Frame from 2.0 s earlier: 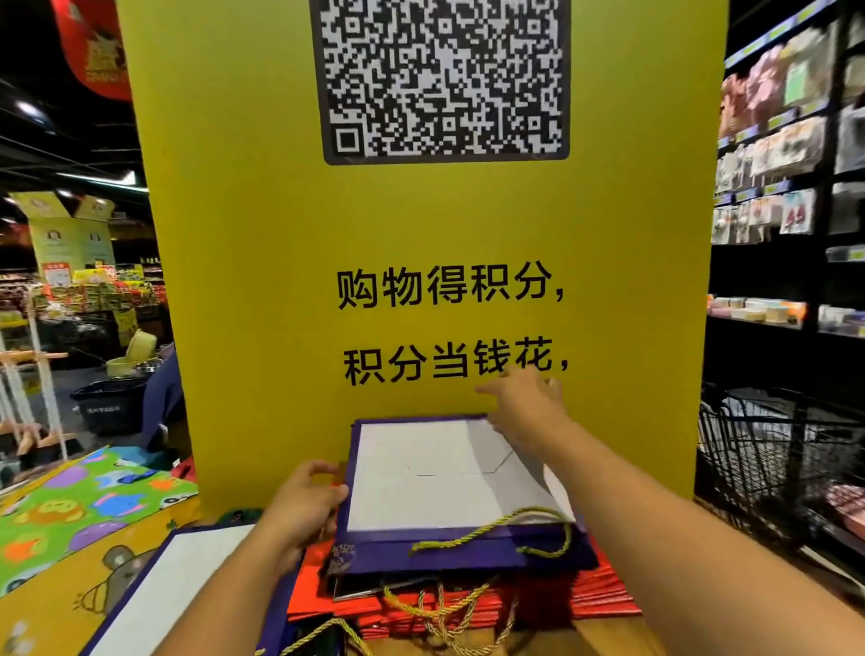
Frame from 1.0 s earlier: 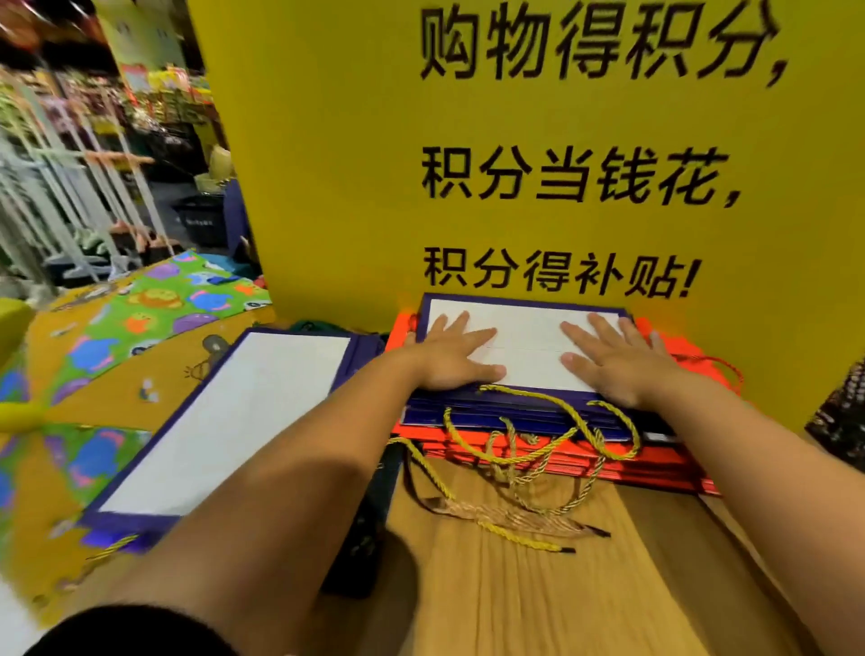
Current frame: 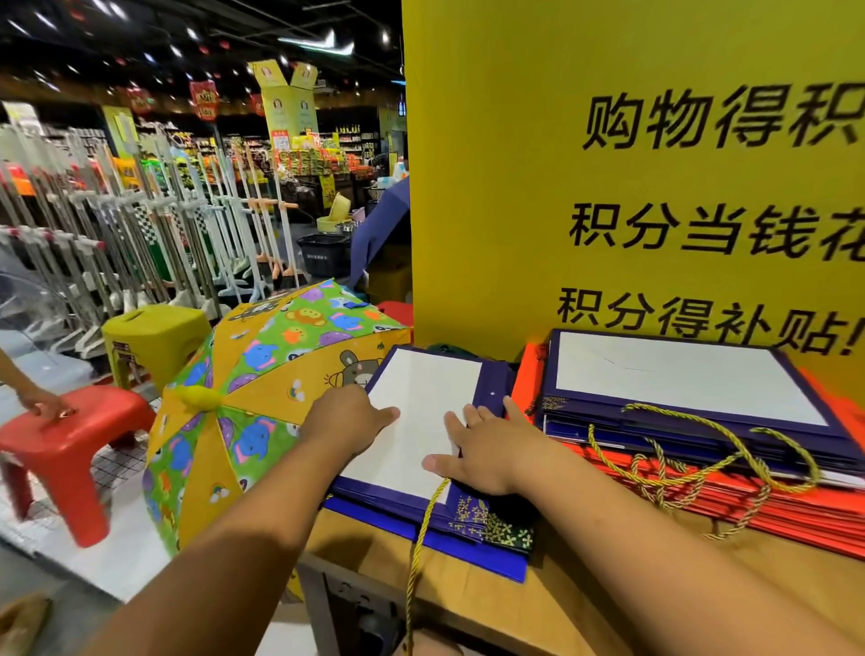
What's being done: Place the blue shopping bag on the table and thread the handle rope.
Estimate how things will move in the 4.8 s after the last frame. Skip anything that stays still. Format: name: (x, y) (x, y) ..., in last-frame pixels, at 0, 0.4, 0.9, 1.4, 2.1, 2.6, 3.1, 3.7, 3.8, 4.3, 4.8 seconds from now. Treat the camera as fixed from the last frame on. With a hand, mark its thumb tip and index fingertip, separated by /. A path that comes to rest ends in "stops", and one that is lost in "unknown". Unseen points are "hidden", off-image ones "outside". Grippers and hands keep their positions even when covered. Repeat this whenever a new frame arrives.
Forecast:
blue paper shopping bag with gold rope handles: (419, 426) (414, 432) (393, 295) (656, 356) (723, 402) (710, 391) (679, 410) (656, 415) stops
left hand: (395, 407)/(361, 423) (395, 406)/(357, 408) (334, 287)/(323, 279) (501, 322)/(489, 279) (643, 394)/(577, 337) (632, 393)/(596, 320) (623, 363)/(602, 343) (597, 353)/(602, 343) (598, 350)/(602, 341) (596, 338)/(604, 334) (597, 340)/(608, 335)
right hand: (425, 458)/(447, 409) (422, 477)/(434, 412) (459, 369)/(496, 323) (746, 260)/(737, 269) (756, 328)/(736, 322) outside/(858, 170) (673, 307)/(664, 306) (626, 346)/(617, 349) (626, 350)/(620, 354) (623, 348)/(615, 346) (607, 345)/(619, 349)

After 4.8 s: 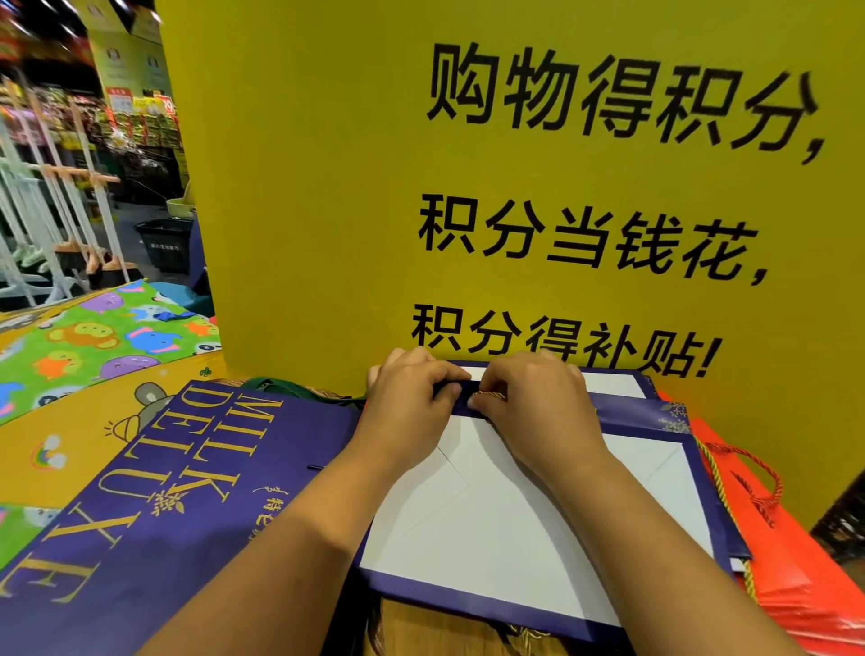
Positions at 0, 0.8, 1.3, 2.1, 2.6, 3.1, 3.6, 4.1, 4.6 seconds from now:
blue paper shopping bag with gold rope handles: (520, 503) (517, 503) (515, 500) (523, 503) (521, 501) (534, 493) (552, 462) (640, 323) (532, 308)
left hand: (455, 375)/(468, 367) (476, 390)/(467, 377) (465, 398)/(457, 399) (468, 385)/(465, 371) (463, 386)/(456, 375) (466, 381)/(462, 370) (437, 354)/(435, 358) (488, 325)/(466, 276) (370, 150)/(553, 219)
right hand: (466, 384)/(480, 387) (494, 362)/(498, 371) (493, 380)/(477, 370) (631, 293)/(634, 287) (495, 376)/(495, 391) (590, 322)/(652, 351) (716, 299)/(694, 333) (824, 279)/(767, 265) (500, 327)/(495, 204)

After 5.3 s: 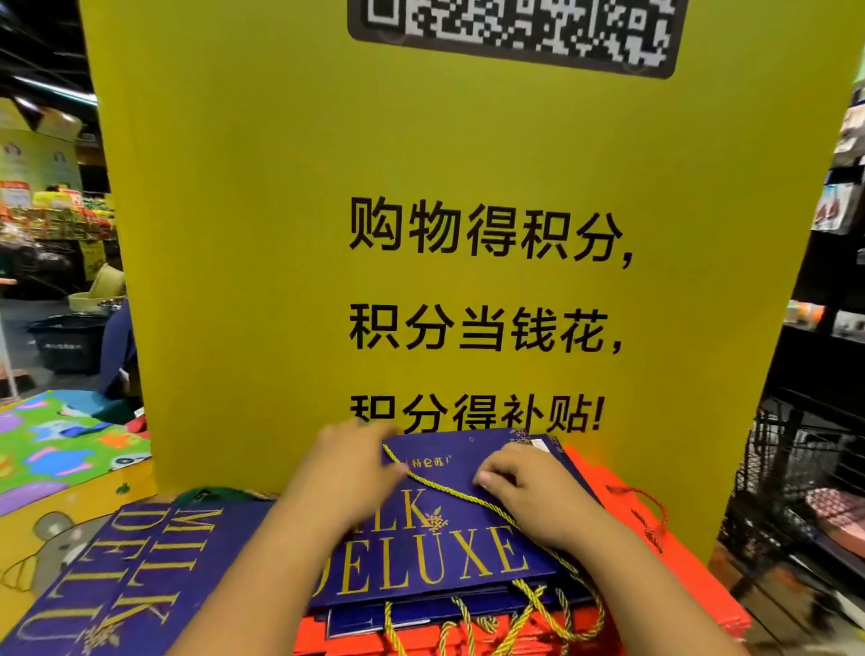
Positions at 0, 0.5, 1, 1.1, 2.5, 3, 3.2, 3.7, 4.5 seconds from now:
blue paper shopping bag with gold rope handles: (432, 517) (451, 521) (449, 522) (446, 521) (445, 568) (441, 564) (440, 562) (442, 560) (441, 553)
left hand: (417, 475)/(406, 428) (404, 451)/(399, 456) (454, 501)/(456, 471) (476, 503)/(473, 488) (459, 463)/(449, 469) (468, 467)/(455, 466) (469, 469)/(459, 469) (467, 478)/(454, 469) (468, 480)/(456, 450)
right hand: (480, 475)/(474, 485) (493, 502)/(496, 507) (493, 498)/(487, 491) (494, 500)/(488, 496) (470, 481)/(474, 448) (470, 483)/(474, 453) (482, 479)/(471, 456) (479, 438)/(484, 456) (569, 382)/(565, 387)

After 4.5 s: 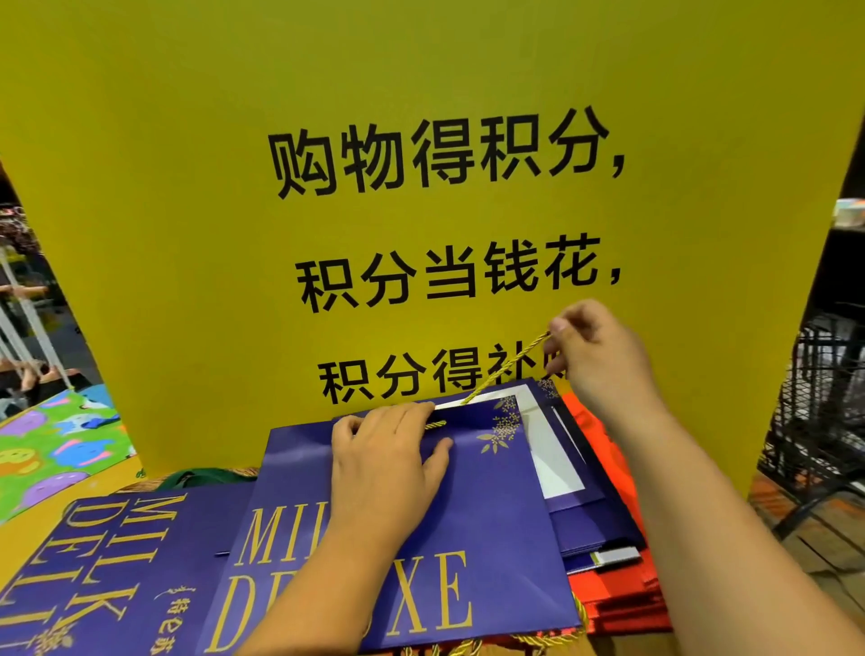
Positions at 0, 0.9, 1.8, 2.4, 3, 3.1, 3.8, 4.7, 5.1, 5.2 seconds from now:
blue paper shopping bag with gold rope handles: (392, 530) (398, 536) (449, 488) (444, 491) (430, 499) (421, 502) (437, 431) stops
blue paper shopping bag with gold rope handles: (115, 575) (115, 575) (115, 575) (115, 575) (115, 575) (115, 575) outside (221, 508) (363, 395) (379, 396)
left hand: (445, 442)/(430, 411) (366, 390)/(359, 417) (439, 528)/(404, 442) (460, 484)/(420, 419) (454, 495)/(425, 437) (421, 496)/(413, 446) outside (151, 403)/(150, 381) (290, 412)/(289, 402) (309, 424)/(300, 410)
right hand: (552, 322)/(547, 330) (484, 447)/(488, 398) (509, 452)/(506, 387) (463, 479)/(489, 406) (465, 470)/(484, 410) (470, 465)/(484, 409) outside/(148, 614) (415, 330)/(440, 314) (501, 356)/(487, 387) (518, 351)/(493, 373)

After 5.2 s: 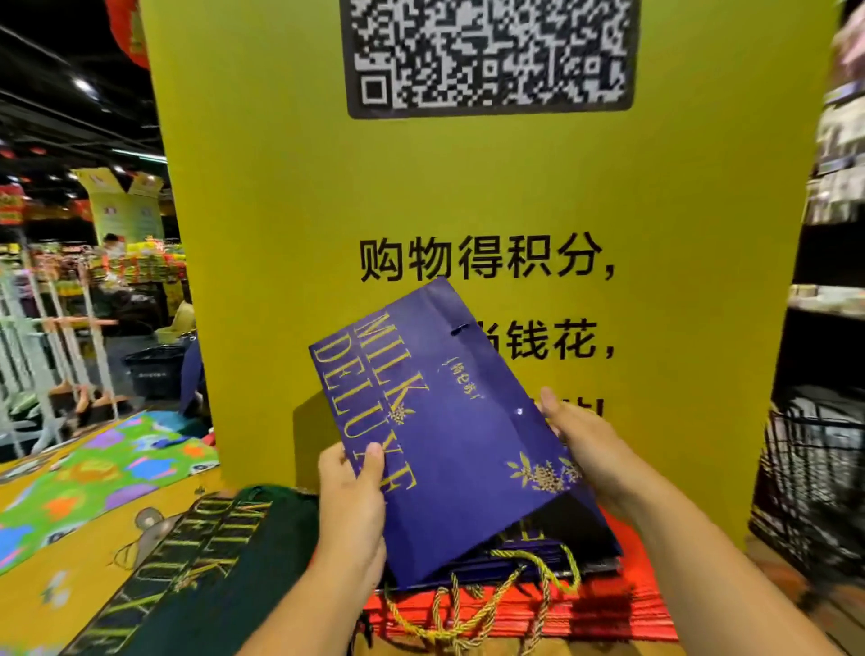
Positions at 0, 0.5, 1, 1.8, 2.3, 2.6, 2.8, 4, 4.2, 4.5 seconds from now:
blue paper shopping bag with gold rope handles: (435, 426) (446, 572) (443, 607) (438, 609) (457, 593) (460, 582) (460, 570) (470, 586) (476, 603) (468, 609)
left hand: (376, 446)/(368, 437) (352, 466)/(334, 433) (410, 514)/(388, 492) (395, 474)/(383, 497) (413, 480)/(412, 478) (429, 408)/(430, 417) (456, 357)/(457, 357) (473, 496)/(478, 498) (468, 503)/(474, 508) (477, 516)/(482, 518)
right hand: (529, 405)/(510, 419) (501, 485)/(485, 456) (485, 513)/(480, 482) (493, 511)/(498, 506) (498, 509)/(508, 514) (498, 509)/(511, 513) (500, 509)/(509, 512) (492, 517)/(513, 532) (490, 520)/(506, 516) (484, 544)/(483, 483)

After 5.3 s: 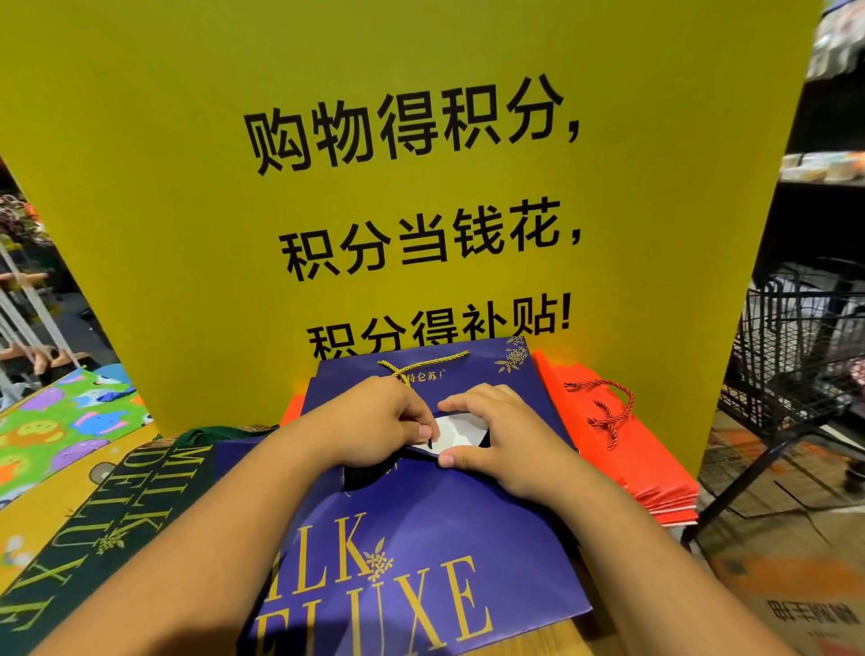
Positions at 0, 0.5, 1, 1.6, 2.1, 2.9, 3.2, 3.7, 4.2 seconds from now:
blue paper shopping bag with gold rope handles: (406, 548) (400, 515) (414, 487) (418, 496) (419, 498) (423, 497) (418, 500) (426, 502) (441, 503)
left hand: (437, 433)/(438, 440) (420, 404)/(428, 389) (444, 395)/(447, 376) (373, 428)/(368, 399) (374, 443)/(362, 420) (376, 414)/(358, 423) (384, 410)/(364, 400) (390, 416)/(373, 395) (384, 399)/(357, 407)
right hand: (434, 454)/(436, 400) (464, 406)/(459, 398) (450, 399)/(463, 403) (577, 343)/(589, 363) (545, 339)/(556, 344) (409, 391)/(413, 401) (388, 339)/(399, 355) (391, 297)/(392, 291) (491, 368)/(502, 358)

